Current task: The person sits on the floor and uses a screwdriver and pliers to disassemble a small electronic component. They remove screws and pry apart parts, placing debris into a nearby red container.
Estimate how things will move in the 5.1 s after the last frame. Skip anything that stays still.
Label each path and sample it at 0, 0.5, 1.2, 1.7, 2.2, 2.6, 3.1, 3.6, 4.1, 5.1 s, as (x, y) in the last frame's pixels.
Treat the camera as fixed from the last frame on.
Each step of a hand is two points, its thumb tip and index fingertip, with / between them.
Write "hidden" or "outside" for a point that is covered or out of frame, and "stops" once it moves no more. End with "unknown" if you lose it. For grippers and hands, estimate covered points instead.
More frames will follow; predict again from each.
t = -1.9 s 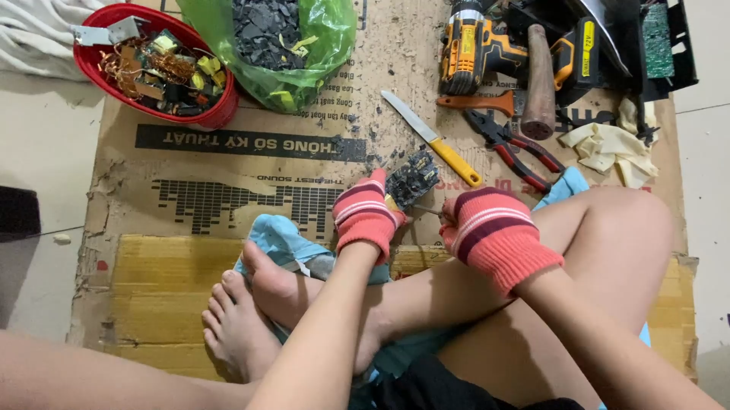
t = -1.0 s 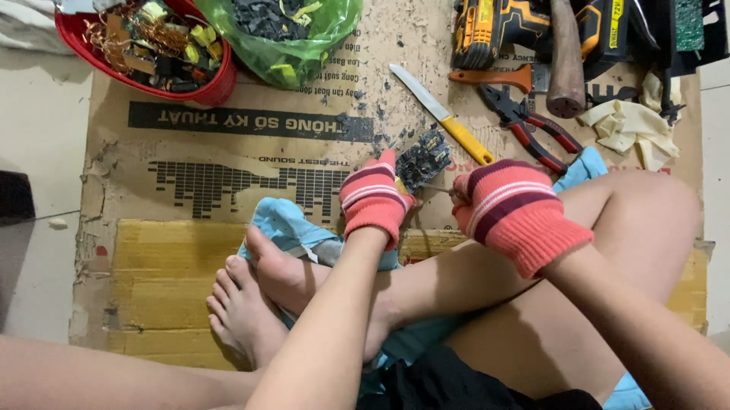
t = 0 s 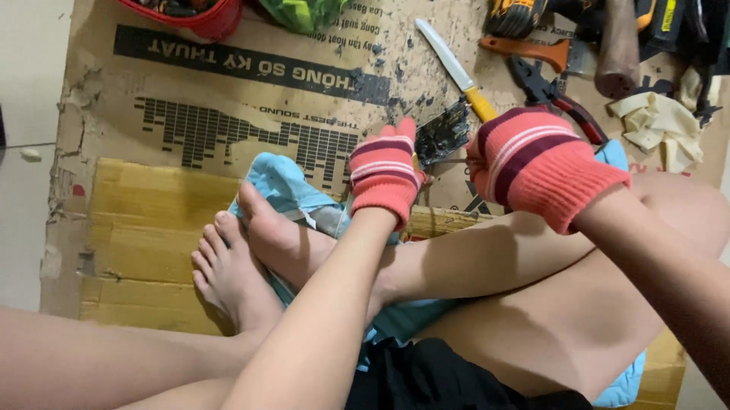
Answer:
dark circuit board: (438, 137) (436, 136) (430, 134) (431, 130) (429, 120) (423, 113) (439, 144) (432, 133) (435, 134) (440, 141)
small screwdriver with amber handle: (472, 161) (474, 163) (451, 181) (447, 181) (437, 174) (450, 168) (468, 180) (452, 179) (455, 177) (475, 179)
left hand: (412, 194)/(381, 159) (410, 194)/(379, 160) (407, 193)/(377, 158) (410, 189)/(381, 159) (417, 183)/(386, 152) (422, 180)/(390, 145) (422, 195)/(391, 165) (415, 183)/(385, 157) (419, 186)/(388, 163) (430, 184)/(397, 164)
right hand: (479, 173)/(484, 186) (482, 175)/(486, 182) (451, 199)/(458, 192) (445, 205)/(455, 191) (428, 190)/(433, 179) (451, 191)/(452, 169) (469, 188)/(455, 181) (455, 196)/(450, 189) (450, 192)/(449, 186) (481, 190)/(474, 180)

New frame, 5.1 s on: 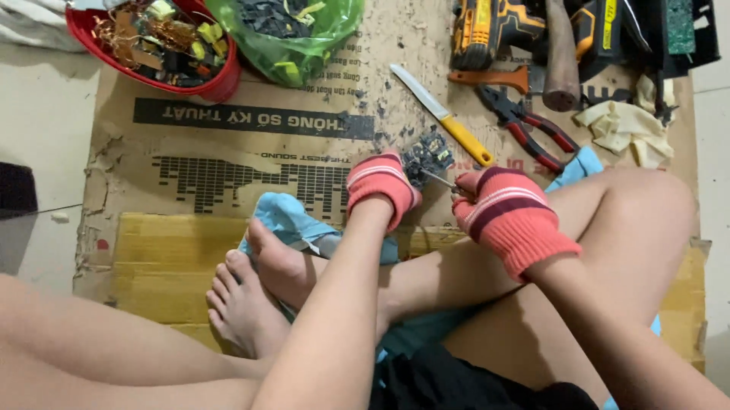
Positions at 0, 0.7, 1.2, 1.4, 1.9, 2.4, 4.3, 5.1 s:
dark circuit board: (423, 161) (421, 157) (417, 151) (408, 138) (407, 138) (414, 147) (413, 176) (421, 175)
small screwdriver with amber handle: (459, 190) (439, 191) (462, 167) (480, 162) (463, 167) (451, 186) (473, 197) (461, 205)
left hand: (420, 201)/(388, 187) (419, 191)/(387, 179) (432, 171)/(407, 167) (407, 109)/(423, 138) (440, 181)/(399, 166) (408, 185)/(380, 139) (395, 189)/(377, 149) (411, 204)/(391, 165)
right hand: (465, 200)/(459, 191) (441, 202)/(438, 189) (462, 183)/(464, 168) (485, 171)/(489, 164) (461, 182)/(467, 177) (458, 200)/(457, 185) (475, 211)/(471, 191) (473, 215)/(465, 207)

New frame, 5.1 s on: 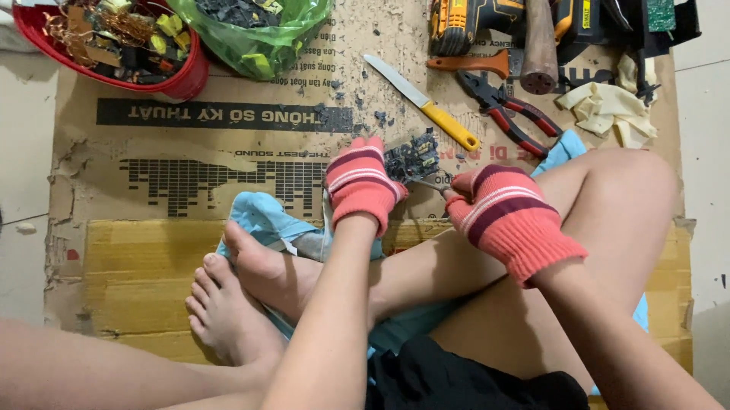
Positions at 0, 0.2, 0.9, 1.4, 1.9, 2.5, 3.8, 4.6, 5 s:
small screwdriver with amber handle: (446, 191) (447, 187) (450, 168) (446, 176) (431, 197) (426, 194) (453, 170) stops
right hand: (458, 201)/(450, 193) (456, 199)/(445, 192) (466, 178)/(456, 174) (454, 189)/(444, 189) (434, 205)/(434, 192) (430, 215)/(433, 202) (459, 172)/(457, 180) (456, 170)/(461, 164) (460, 167)/(463, 162)

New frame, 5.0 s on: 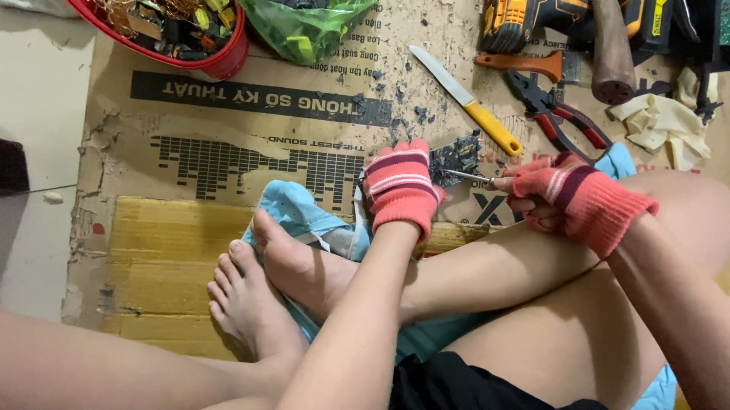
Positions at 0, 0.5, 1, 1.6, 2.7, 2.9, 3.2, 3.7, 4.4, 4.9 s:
dark circuit board: hidden hidden hidden hidden (420, 137) (401, 146) (435, 157) (431, 121) (436, 140) (417, 142)
small screwdriver with amber handle: (495, 182) (487, 179) (481, 189) (487, 183) hidden hidden outside stops
red and black pliers: (550, 113) (550, 113) (550, 113) (550, 113) (550, 113) (550, 113) (550, 113) (550, 113) (532, 154) (544, 156)
right hand: (499, 183)/(503, 178) (488, 191)/(480, 178) (477, 197)/(468, 185) (483, 191)/(471, 177) (547, 142)/(556, 117) (523, 154)/(546, 124) (467, 158)/(450, 164) (537, 172)/(554, 139) (520, 179)/(534, 155) (524, 170)/(546, 149)

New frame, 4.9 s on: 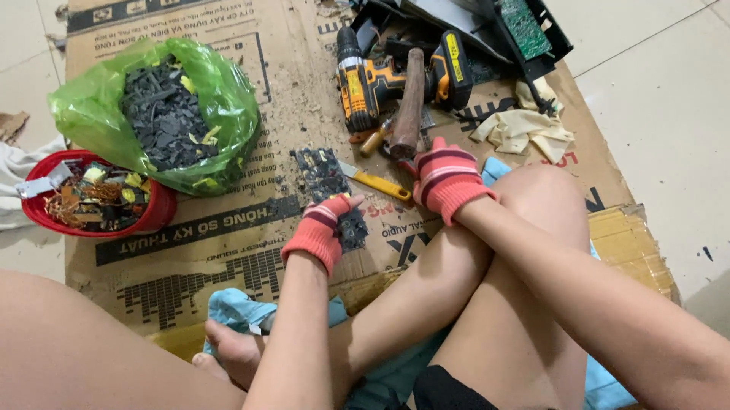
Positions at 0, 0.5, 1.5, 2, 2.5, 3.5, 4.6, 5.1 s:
dark circuit board: (328, 195) (301, 184) (283, 183) (290, 180) (305, 193) (327, 195) (285, 188) (260, 183)
red and black pliers: (415, 171) (394, 208) (387, 244) (383, 246) (373, 254) (371, 251) (335, 217) (376, 224)
left hand: (357, 200)/(332, 198) (331, 206)/(292, 195) (303, 221)/(289, 197) (302, 226)/(293, 197) (307, 237)/(297, 201) (312, 237)/(303, 207) (303, 226)/(295, 205) (295, 210)/(278, 186)
right hand: (415, 186)/(429, 161) (402, 222)/(391, 226) (400, 273)/(387, 262) (408, 269)/(405, 268) (404, 276)/(401, 275) (386, 286)/(372, 276) (361, 240)/(361, 241) (393, 255)/(373, 251)

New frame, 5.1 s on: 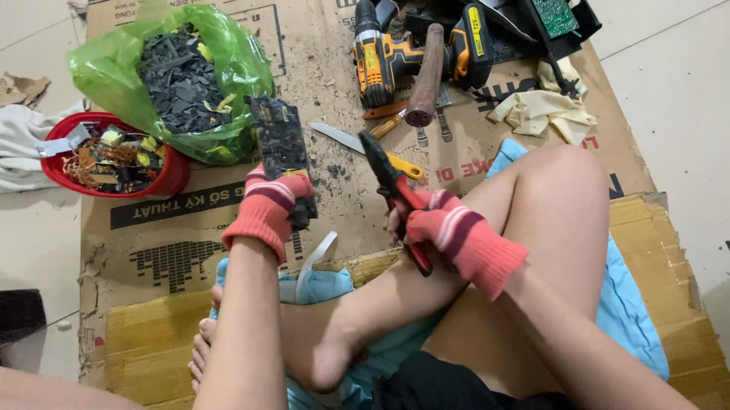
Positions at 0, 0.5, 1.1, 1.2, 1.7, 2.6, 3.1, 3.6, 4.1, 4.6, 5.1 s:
dark circuit board: (283, 157) (313, 157) (330, 162) (334, 162) (332, 165) (330, 157) (331, 171) (339, 151) (340, 159) (355, 157) (352, 160)
red and black pliers: (400, 197) (401, 219) (379, 224) (381, 220) (379, 210) (390, 185) (417, 161) (412, 174) (415, 176) (416, 185) (408, 172)
left hand: (316, 186)/(300, 162) (336, 197)/(326, 169) (327, 206)/(324, 175) (326, 207)/(323, 176) (321, 204)/(319, 175) (345, 195)/(345, 168) (338, 199)/(339, 173) (344, 199)/(345, 175) (347, 199)/(349, 176) (354, 202)/(357, 182) (355, 203)/(358, 186)
right hand: (414, 233)/(394, 227) (420, 256)/(397, 246) (407, 261)/(367, 247) (410, 258)/(370, 244) (412, 251)/(390, 244) (399, 203)/(406, 190) (432, 186)/(433, 176) (441, 215)/(437, 189) (447, 216)/(440, 189) (442, 229)/(439, 201) (441, 204)/(436, 180)

